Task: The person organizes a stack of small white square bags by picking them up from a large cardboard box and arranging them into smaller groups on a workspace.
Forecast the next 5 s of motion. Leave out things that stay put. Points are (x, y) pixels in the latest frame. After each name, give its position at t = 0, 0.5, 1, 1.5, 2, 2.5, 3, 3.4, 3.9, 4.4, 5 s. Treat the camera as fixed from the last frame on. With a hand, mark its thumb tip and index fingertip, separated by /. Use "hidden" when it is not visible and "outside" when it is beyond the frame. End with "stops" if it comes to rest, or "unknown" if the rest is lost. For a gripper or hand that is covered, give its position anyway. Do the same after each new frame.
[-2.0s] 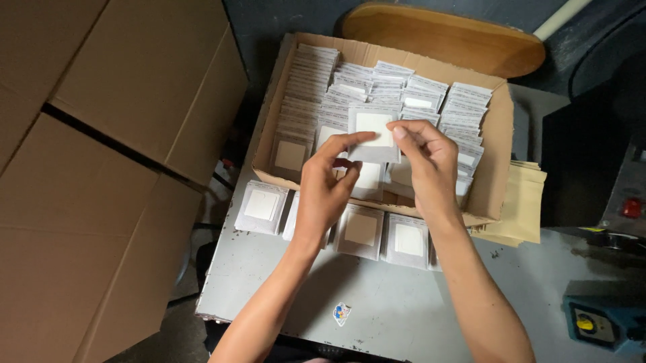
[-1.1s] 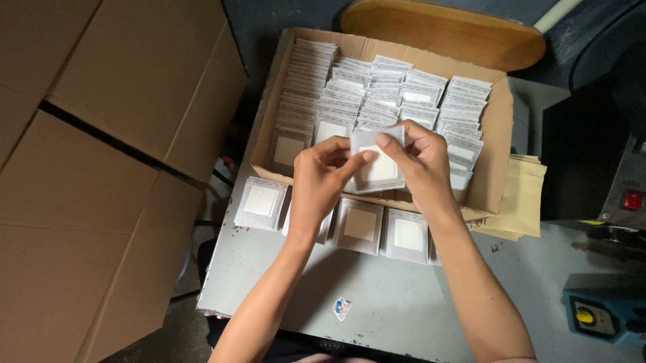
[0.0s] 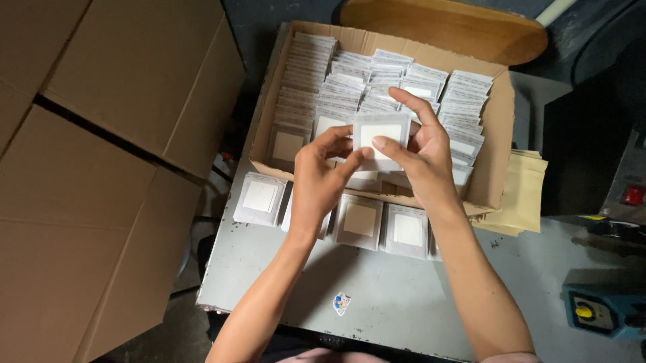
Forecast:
small bunch of white square bags: (381, 140) (366, 124) (370, 117) (373, 122) (369, 129) (399, 150) (478, 250) (457, 244) (452, 242) (442, 245) (442, 245)
left hand: (377, 153)/(366, 132) (357, 135)/(344, 117) (368, 145)/(352, 121) (377, 162)/(362, 134) (356, 150)/(354, 159) (384, 186)/(376, 188) (448, 258)/(455, 252) (419, 251)/(433, 238) (415, 255)/(429, 238) (450, 262)/(452, 245) (299, 150)/(311, 133)
right hand: (373, 143)/(393, 92) (366, 140)/(376, 104) (379, 128)/(379, 109) (390, 129)/(391, 137) (392, 140)/(391, 139) (431, 182)/(449, 155) (506, 282)/(519, 270) (482, 270)/(488, 261) (474, 264)/(484, 259) (495, 264)/(500, 261) (395, 196)/(391, 170)

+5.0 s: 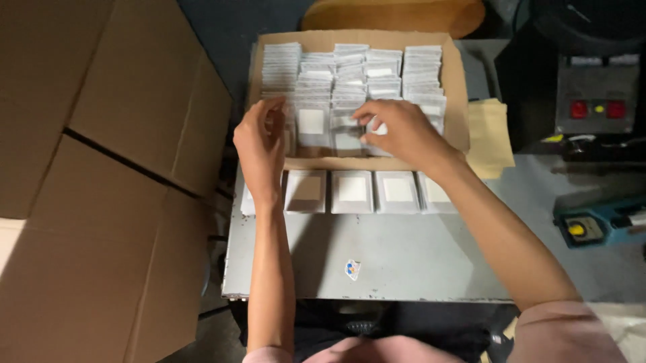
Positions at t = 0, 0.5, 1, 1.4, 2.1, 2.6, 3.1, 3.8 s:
small bunch of white square bags: (348, 138) (348, 138) (346, 135) (348, 127) (350, 113) (347, 123) (346, 119) (331, 93)
left hand: (280, 115)/(286, 99) (264, 118)/(268, 95) (272, 114)/(272, 98) (278, 112)/(274, 102) (335, 118)/(318, 108) (335, 113)/(333, 115) (334, 108)/(328, 107) (336, 110)/(317, 92)
right hand: (369, 142)/(360, 120) (353, 150)/(342, 122) (353, 141)/(350, 113) (351, 140)/(353, 110) (342, 121)/(352, 109) (333, 121)/(343, 115) (354, 96)/(359, 111) (346, 104)/(350, 95)

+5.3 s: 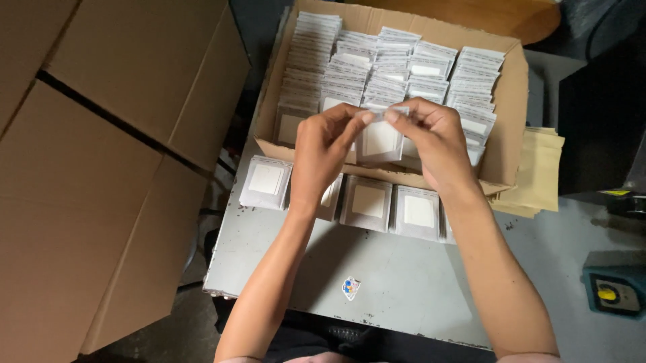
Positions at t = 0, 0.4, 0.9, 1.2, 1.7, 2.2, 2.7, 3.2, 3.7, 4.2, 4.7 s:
small bunch of white square bags: (381, 135) (381, 139) (386, 113) (388, 103) (369, 101) (369, 101) (380, 104) (381, 111) (377, 108) (393, 130) (377, 103)
left hand: (373, 115)/(373, 121) (374, 115)/(375, 122) (373, 123)/(365, 116) (366, 111)/(345, 108) (380, 118)/(356, 134) (383, 131)/(352, 98) (381, 134)/(355, 95) (374, 113)/(364, 107) (370, 115)/(361, 107) (393, 134)/(376, 120) (352, 106)/(362, 115)
right hand: (385, 112)/(386, 114) (383, 122)/(385, 113) (417, 89)/(405, 84) (386, 108)/(398, 103) (362, 142)/(379, 111) (390, 113)/(411, 80) (390, 115)/(401, 92) (376, 127)/(385, 98) (398, 108)/(392, 108) (406, 102)/(407, 116) (386, 110)/(383, 115)

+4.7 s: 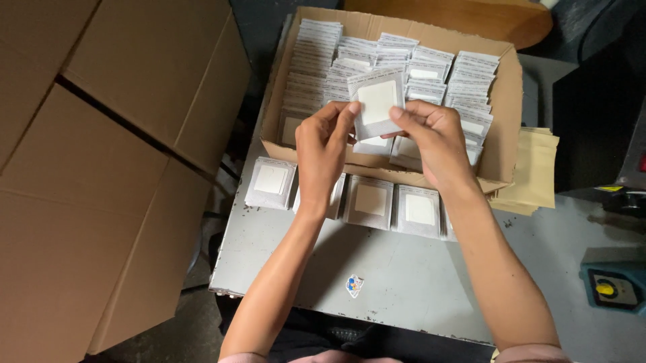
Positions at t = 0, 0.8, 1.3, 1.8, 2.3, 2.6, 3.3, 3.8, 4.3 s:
small bunch of white square bags: (378, 103) (381, 104) (392, 106) (390, 102) (368, 107) (362, 102) (381, 109) (386, 101) (397, 105)
left hand: (354, 105)/(363, 114) (374, 124)/(362, 108) (378, 138)/(371, 120) (373, 131)/(366, 113) (361, 113)/(337, 83) (359, 111)/(322, 78) (383, 136)/(354, 84) (370, 126)/(353, 84) (386, 140)/(364, 84)
right hand: (386, 109)/(384, 115) (386, 108)/(390, 106) (381, 111)/(392, 102) (395, 104)/(394, 96) (368, 133)/(378, 103) (398, 106)/(393, 100) (397, 109)/(413, 86) (397, 112)/(422, 92) (399, 114)/(408, 99)

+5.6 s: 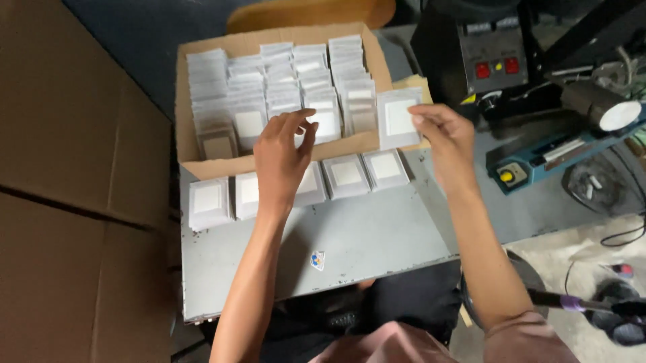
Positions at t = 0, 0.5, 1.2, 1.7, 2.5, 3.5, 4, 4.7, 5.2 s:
small bunch of white square bags: (401, 118) (390, 168) (385, 168) stops
small bunch of white square bags: (362, 119) (362, 119) (362, 119) (362, 119) (362, 119) (362, 119) (360, 119) (302, 101) (285, 114)
left hand: (312, 125)/(314, 112) (350, 176)/(358, 166) (343, 182)/(352, 168) (338, 171)/(344, 162) (316, 135)/(315, 121) (266, 120)/(260, 111) (266, 122)/(260, 112) (289, 110)/(267, 95) (278, 113)/(269, 100)
right hand: (413, 117)/(412, 107) (401, 164)/(401, 151) (396, 164)/(399, 155) (378, 173)/(375, 160) (378, 163)/(377, 155) (368, 133)/(360, 112) (367, 134)/(363, 115) (299, 109)/(300, 95) (287, 115)/(290, 107)

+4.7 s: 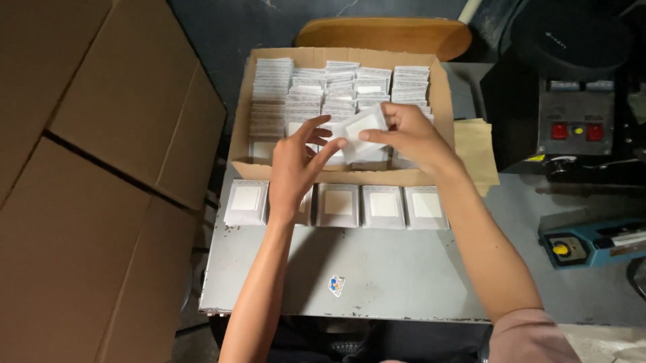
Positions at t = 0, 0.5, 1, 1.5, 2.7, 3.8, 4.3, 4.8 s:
small bunch of white square bags: (361, 133) (342, 142) (347, 148) (343, 138) (347, 141) (336, 133) (340, 142) (346, 144)
left hand: (348, 141)/(329, 119) (336, 139)/(330, 125) (338, 145)/(334, 143) (341, 140)/(330, 125) (339, 142)/(331, 138) (326, 134)/(321, 136) (336, 142)/(330, 134) (333, 140)/(334, 140)
right hand: (357, 139)/(361, 125) (343, 143)/(348, 134) (347, 131)/(346, 128) (344, 153)/(347, 143) (346, 136)/(353, 136) (339, 144)/(348, 147) (351, 132)/(349, 131) (349, 133)/(356, 138)

